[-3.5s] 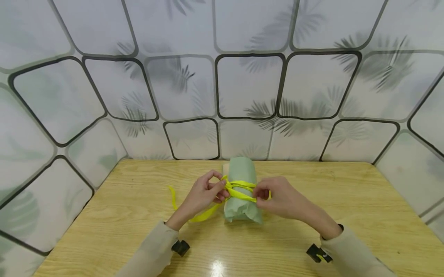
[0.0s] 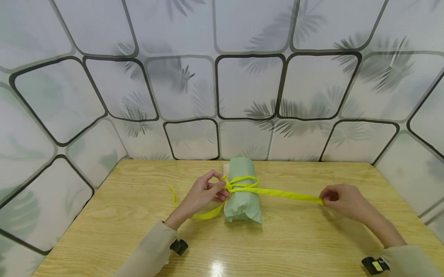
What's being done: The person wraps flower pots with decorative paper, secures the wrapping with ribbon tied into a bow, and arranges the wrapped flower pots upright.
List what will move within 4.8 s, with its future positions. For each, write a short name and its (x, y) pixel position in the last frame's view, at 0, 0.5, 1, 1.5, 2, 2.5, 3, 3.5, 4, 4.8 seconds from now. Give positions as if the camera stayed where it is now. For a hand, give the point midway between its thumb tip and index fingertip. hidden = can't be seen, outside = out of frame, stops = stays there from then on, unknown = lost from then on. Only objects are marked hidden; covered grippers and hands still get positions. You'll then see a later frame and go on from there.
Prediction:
left hand: (225, 182) (226, 182) (225, 183) (225, 183) (225, 183) (223, 181) (222, 180) (230, 179) (236, 182) (236, 185)
right hand: (320, 200) (284, 189) (241, 195) (250, 196) (248, 198) (255, 198) (256, 191) (253, 198) (244, 193) (242, 185)

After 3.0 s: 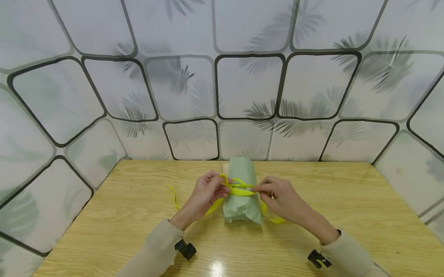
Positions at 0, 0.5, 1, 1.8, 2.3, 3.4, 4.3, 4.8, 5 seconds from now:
left hand: (222, 180) (230, 179) (236, 183) (236, 185) (236, 185) (230, 190) (227, 180) (225, 178) (223, 174)
right hand: (256, 192) (253, 199) (244, 193) (241, 185) (243, 184) (241, 183) (261, 177) (264, 181) (260, 178)

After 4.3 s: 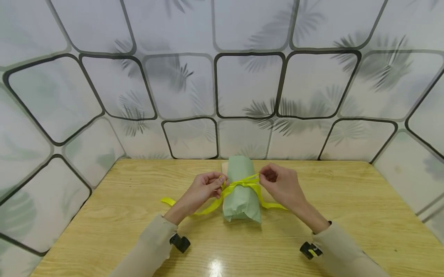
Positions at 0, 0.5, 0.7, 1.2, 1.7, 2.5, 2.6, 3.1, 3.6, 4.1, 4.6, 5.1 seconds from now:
left hand: (226, 179) (224, 177) (223, 173) (225, 175) (220, 181) (216, 187) (218, 185) (225, 169) (223, 170) (224, 169) (225, 174) (225, 179)
right hand: (260, 176) (264, 180) (259, 177) (257, 174) (260, 177) (269, 182) (266, 178) (257, 171) (257, 166) (256, 164) (261, 170) (264, 173)

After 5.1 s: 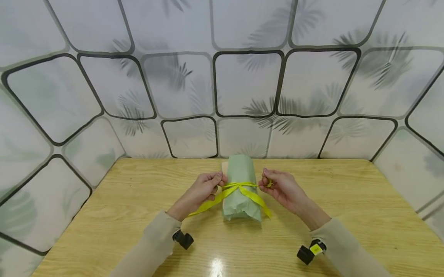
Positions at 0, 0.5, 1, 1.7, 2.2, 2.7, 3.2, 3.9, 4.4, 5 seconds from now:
left hand: (225, 178) (225, 180) (223, 179) (219, 206) (211, 193) (211, 204) (227, 195) (228, 197) (228, 195) (229, 193)
right hand: (263, 172) (265, 173) (265, 173) (262, 198) (270, 198) (267, 198) (254, 191) stops

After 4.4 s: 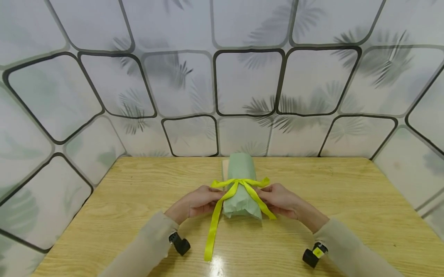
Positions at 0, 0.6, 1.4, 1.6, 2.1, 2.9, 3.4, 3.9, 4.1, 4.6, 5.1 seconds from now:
paper-wrapped flower pot: (241, 186) (242, 183) (242, 176) (241, 175) (242, 174) (242, 174) (241, 175) (242, 176) (242, 177) (241, 180) (239, 184)
yellow ribbon: (239, 181) (240, 180) (240, 181) (240, 182) (242, 185) (243, 190) (243, 192) (243, 194) (243, 196) (243, 200) (242, 206)
left hand: (228, 194) (229, 192) (225, 183) (226, 182) (227, 177) (227, 178) (227, 180) (227, 181) (228, 181) (228, 185) (227, 190)

